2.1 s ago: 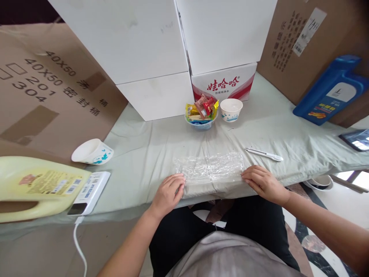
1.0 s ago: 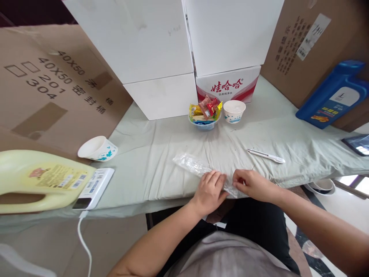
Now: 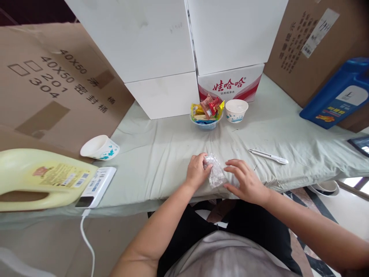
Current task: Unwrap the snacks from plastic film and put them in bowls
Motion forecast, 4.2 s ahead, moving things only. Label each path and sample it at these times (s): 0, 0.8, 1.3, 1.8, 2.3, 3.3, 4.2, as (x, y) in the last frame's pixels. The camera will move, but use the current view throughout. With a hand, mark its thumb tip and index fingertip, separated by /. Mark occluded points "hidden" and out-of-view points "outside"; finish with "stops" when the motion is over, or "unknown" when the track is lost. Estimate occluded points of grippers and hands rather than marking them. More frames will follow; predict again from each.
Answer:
clear plastic film: (215, 171) (214, 174) (209, 160) (212, 160) hidden hidden hidden
white paper cup with teal pattern: (236, 111) (236, 111) (236, 111) (236, 111) (236, 111) hidden (266, 76)
left hand: (209, 165)/(208, 156) (213, 169)/(215, 160) (201, 164)/(206, 149) (197, 162)/(205, 158) (201, 163)/(206, 161) (202, 162)/(206, 161) (201, 159)/(205, 160)
right hand: (225, 184)/(221, 170) (222, 185)/(218, 184) (212, 154)/(214, 155) (217, 158)/(213, 159) (228, 108)/(232, 109) unknown

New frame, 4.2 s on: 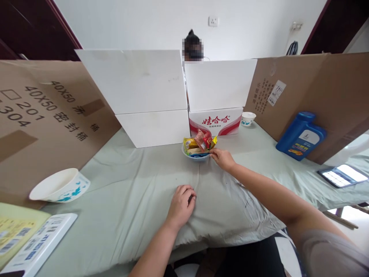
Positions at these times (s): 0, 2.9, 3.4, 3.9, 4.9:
blue bowl of snacks: (198, 148) (249, 124) stops
pink translucent bowl: hidden (112, 121) (117, 126) (121, 130) (108, 157)
pile of film-wrapped snacks: hidden (107, 112) (111, 116) (114, 119) (100, 145)
left hand: (192, 196)/(195, 197) (123, 142)/(127, 140) unknown
right hand: (211, 155)/(209, 153) (186, 166)/(186, 160) (187, 169)/(185, 162) (186, 167)/(186, 162) (186, 165)/(185, 161)

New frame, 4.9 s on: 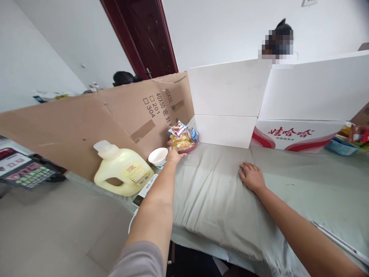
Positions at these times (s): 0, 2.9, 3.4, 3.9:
pink translucent bowl: (184, 145) (211, 177) (197, 174) (204, 147)
pile of film-wrapped snacks: (183, 135) (215, 166) (184, 171) (191, 176)
right hand: (241, 171)/(240, 166) (225, 148)/(219, 157) (188, 144)/(198, 142) (194, 148)/(200, 138)

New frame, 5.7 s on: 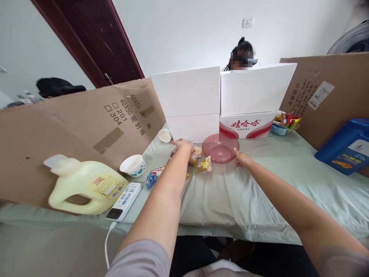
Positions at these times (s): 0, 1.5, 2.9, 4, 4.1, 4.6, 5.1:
white paper cup with teal pattern: (133, 165) hidden (259, 153) stops
red snack packets: hidden hidden hidden (158, 138) (169, 136) (230, 175) (233, 178)
clear plastic film: hidden hidden hidden (158, 138) (169, 136) (230, 175) (234, 178)
white utility knife: hidden (288, 196) (288, 196) (288, 196) (288, 196) (288, 196) (267, 181)

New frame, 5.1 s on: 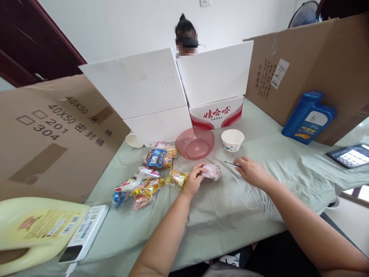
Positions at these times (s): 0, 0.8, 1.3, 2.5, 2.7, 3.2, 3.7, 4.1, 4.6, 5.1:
red snack packets: (211, 172) (213, 178) (212, 182) (208, 175) (208, 175) (206, 178) (193, 148) stops
clear plastic film: (212, 172) (214, 177) (213, 182) (209, 187) (209, 190) (209, 195) (210, 194) (204, 199) (220, 197) (221, 191)
white utility knife: (242, 168) (239, 160) stops
left hand: (201, 178)/(208, 172) (212, 183)/(213, 173) (208, 187)/(211, 180) (199, 196)/(201, 195) (203, 195)/(206, 193) (201, 180)/(202, 171) (191, 154)/(188, 149) (191, 181)/(191, 176) (208, 199)/(210, 187) (200, 186)/(202, 182)
right hand: (237, 169)/(233, 166) (214, 184)/(210, 170) (215, 185)/(209, 169) (223, 192)/(222, 194) (220, 190)/(219, 193) (222, 174)/(219, 171) (224, 170)/(221, 168) (219, 204)/(210, 182) (223, 175)/(228, 165) (240, 159)/(243, 158)

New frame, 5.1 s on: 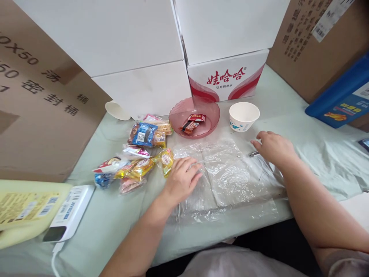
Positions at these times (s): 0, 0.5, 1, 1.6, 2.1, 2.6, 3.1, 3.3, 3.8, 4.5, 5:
clear plastic film: (224, 177) (222, 174) (217, 172) (218, 179) (222, 173) (222, 172) (225, 172) (222, 172) (220, 174) (221, 172) (217, 173)
left hand: (199, 172)/(202, 167) (173, 160)/(172, 156) (198, 204)/(199, 208) (191, 187)/(196, 176) (183, 166)/(185, 156) (197, 171)/(198, 170) (208, 179)/(209, 166) (193, 167)/(194, 158) (190, 164)/(189, 162) (191, 162)/(183, 153) (185, 161)/(182, 153)
right hand: (251, 141)/(253, 140) (240, 162)/(237, 151) (236, 204)/(234, 184) (251, 185)/(243, 185) (243, 154)/(241, 154) (240, 153)/(242, 157) (242, 152)/(243, 152) (240, 156)/(238, 146) (241, 156)/(239, 156) (240, 161)/(240, 158) (243, 154)/(240, 153)

